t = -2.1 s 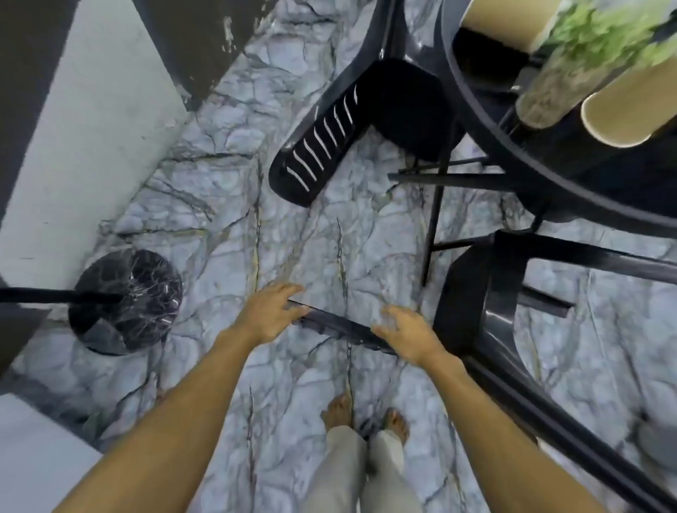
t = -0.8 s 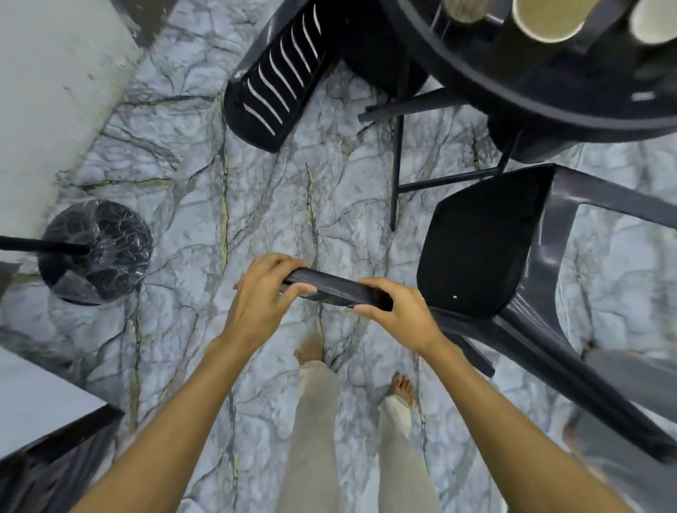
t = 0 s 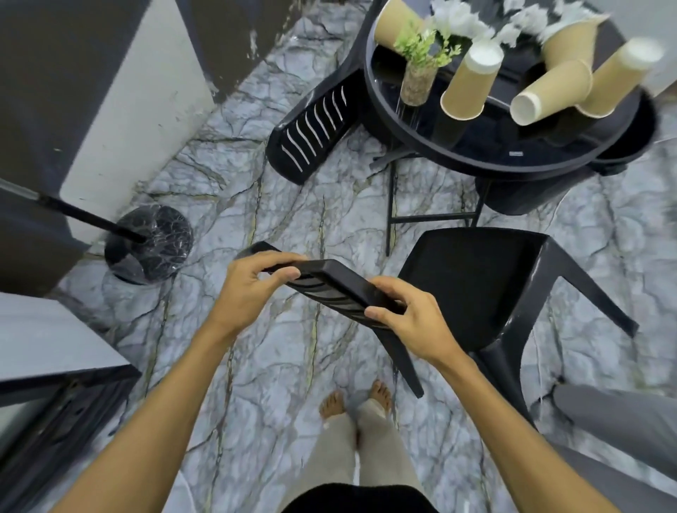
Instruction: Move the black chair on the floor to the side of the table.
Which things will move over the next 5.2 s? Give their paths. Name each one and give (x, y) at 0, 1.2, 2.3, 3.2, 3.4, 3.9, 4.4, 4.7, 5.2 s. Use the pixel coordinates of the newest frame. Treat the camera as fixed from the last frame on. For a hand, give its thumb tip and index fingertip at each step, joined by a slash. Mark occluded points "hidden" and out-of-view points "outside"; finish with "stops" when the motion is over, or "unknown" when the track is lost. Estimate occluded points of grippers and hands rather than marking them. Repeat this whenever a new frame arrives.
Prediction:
black plastic chair: (455, 296) (469, 346) (498, 345) (496, 310) (495, 295) (507, 270) (498, 260) (497, 267) (490, 285)
left hand: (297, 266)/(305, 261) (362, 368)/(358, 342) (392, 350)/(386, 301) (517, 357)/(470, 313) (541, 333)/(487, 293) (633, 287)/(571, 263) (587, 253)/(568, 235) (631, 269)/(569, 249) (631, 363)/(572, 328)
right hand: (366, 309)/(365, 286) (448, 370)/(470, 368) outside outside outside outside outside outside outside

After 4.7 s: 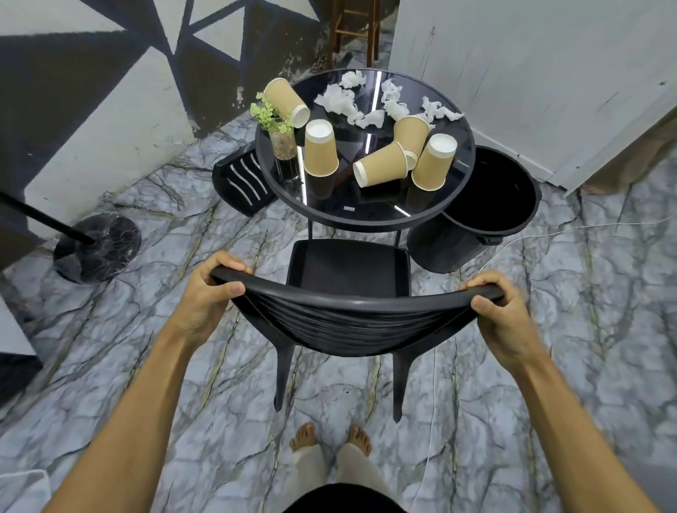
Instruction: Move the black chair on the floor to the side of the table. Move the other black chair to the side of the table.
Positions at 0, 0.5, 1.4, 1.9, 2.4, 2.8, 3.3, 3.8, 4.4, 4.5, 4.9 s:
black plastic chair: (349, 307) (345, 319) (346, 325) (354, 311) stops
left hand: (246, 286)/(241, 271) (238, 362)/(235, 335) (232, 430)/(244, 399) (227, 453)/(225, 399) outside/(159, 499) outside outside outside/(2, 400) (8, 261)/(20, 261) (14, 238)/(26, 238) (43, 167)/(54, 170)
right hand: (466, 301)/(473, 288) (471, 369)/(467, 345) (456, 432)/(453, 410) (440, 475)/(459, 427) outside/(322, 511) outside/(176, 493) (79, 476)/(98, 437) (72, 376)/(95, 358) (74, 239)/(97, 236) (77, 221)/(100, 221) (96, 160)/(116, 165)

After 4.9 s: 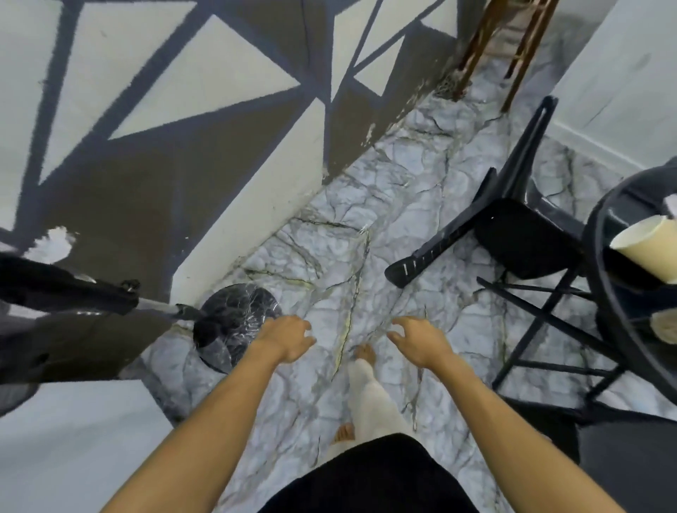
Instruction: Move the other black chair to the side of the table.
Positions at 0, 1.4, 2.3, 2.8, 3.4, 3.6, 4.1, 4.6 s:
black plastic chair: (508, 222) (508, 222) (508, 222) (509, 221) (515, 212) (526, 202) (542, 172) (564, 143)
left hand: (314, 336)/(308, 325) (419, 98)/(422, 105) (476, 185)/(485, 197) (452, 222)/(459, 232) (457, 215)/(459, 228) (465, 202)/(467, 218) (487, 157)/(494, 169) (540, 92)/(552, 94)
right hand: (390, 331)/(394, 323) (443, 140)/(446, 153) (445, 217)/(444, 229) (428, 237)/(430, 249) (436, 230)/(440, 241) (448, 214)/(455, 224) (483, 163)/(486, 175) (504, 110)/(513, 116)

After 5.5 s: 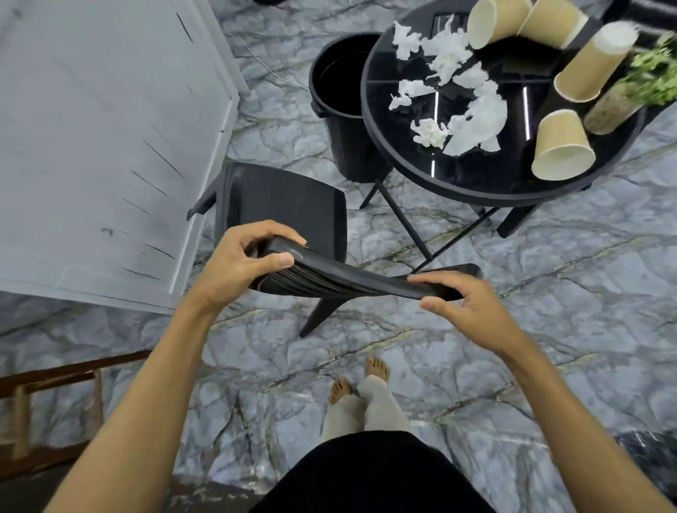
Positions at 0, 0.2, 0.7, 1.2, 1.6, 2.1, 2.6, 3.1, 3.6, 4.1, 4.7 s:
black plastic chair: (291, 249) (284, 247) (228, 254) (182, 249) (167, 245) (172, 234) (225, 204) (271, 175) (291, 175) (311, 183) (319, 190)
left hand: (297, 257)/(303, 244) (252, 243)/(260, 230) (92, 255)/(110, 244) outside/(7, 245) outside outside (29, 151)/(49, 153) (103, 55)/(128, 62) (153, 8)/(183, 18) (190, 15)/(214, 24) (198, 24)/(221, 31)
right hand: (417, 297)/(409, 278) (391, 273)/(383, 257) (321, 256)/(321, 242) (223, 217)/(230, 207) (173, 195)/(195, 187) (164, 158)/(194, 154) (241, 132)/(261, 125) (289, 140)/(294, 124) (266, 158)/(270, 147) (260, 148)/(294, 163) (296, 180)/(301, 169)

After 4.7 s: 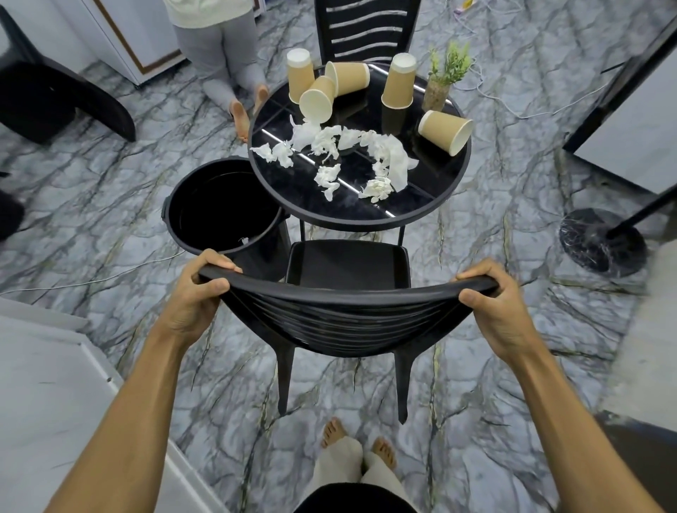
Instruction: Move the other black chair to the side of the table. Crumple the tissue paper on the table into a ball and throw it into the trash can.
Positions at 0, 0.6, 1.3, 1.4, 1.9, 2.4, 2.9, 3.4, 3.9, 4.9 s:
black plastic chair: (347, 301) (346, 324) (345, 346) (347, 347) (339, 349) stops
left hand: (229, 281)/(229, 268) (223, 362)/(228, 336) (222, 434)/(229, 404) (229, 431)/(231, 406) (210, 394)/(222, 371) (146, 350)/(160, 315) (145, 289)/(157, 266) (209, 194)/(218, 177) (265, 155)/(274, 130) (321, 143)/(334, 121)
right hand: (454, 294)/(464, 280) (461, 375)/(460, 349) (462, 461)/(455, 419) (462, 465)/(455, 423) (387, 421)/(387, 385) (228, 342)/(241, 306) (212, 284)/(226, 265) (270, 221)/(285, 214) (308, 188)/(334, 181) (340, 141)/(372, 139)

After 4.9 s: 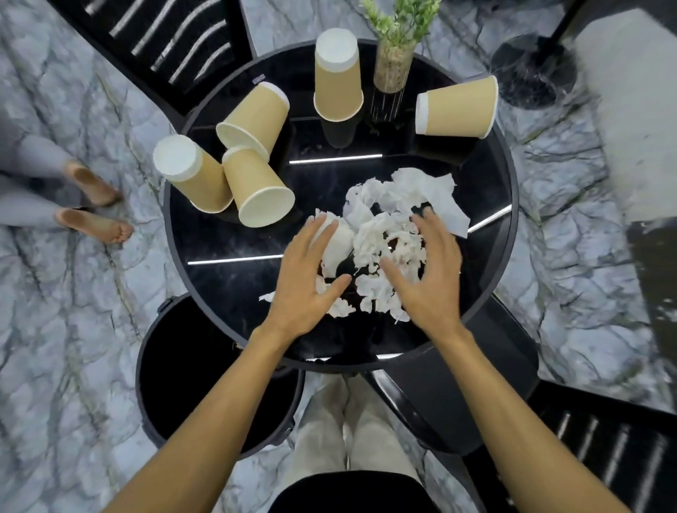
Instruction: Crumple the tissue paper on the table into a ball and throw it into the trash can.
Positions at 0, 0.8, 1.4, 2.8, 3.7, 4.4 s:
white tissue paper: (381, 238) (377, 231) (372, 245) (363, 271) (357, 274) (281, 287)
left hand: (350, 269)/(332, 219) (384, 284)/(349, 224) (381, 281)/(360, 184) (338, 272)/(350, 242) (344, 265)/(348, 252) (252, 285)/(255, 266)
right hand: (382, 254)/(416, 212) (377, 267)/(394, 226) (387, 237)/(401, 184) (339, 320)/(347, 245) (359, 270)/(363, 249) (275, 282)/(269, 261)

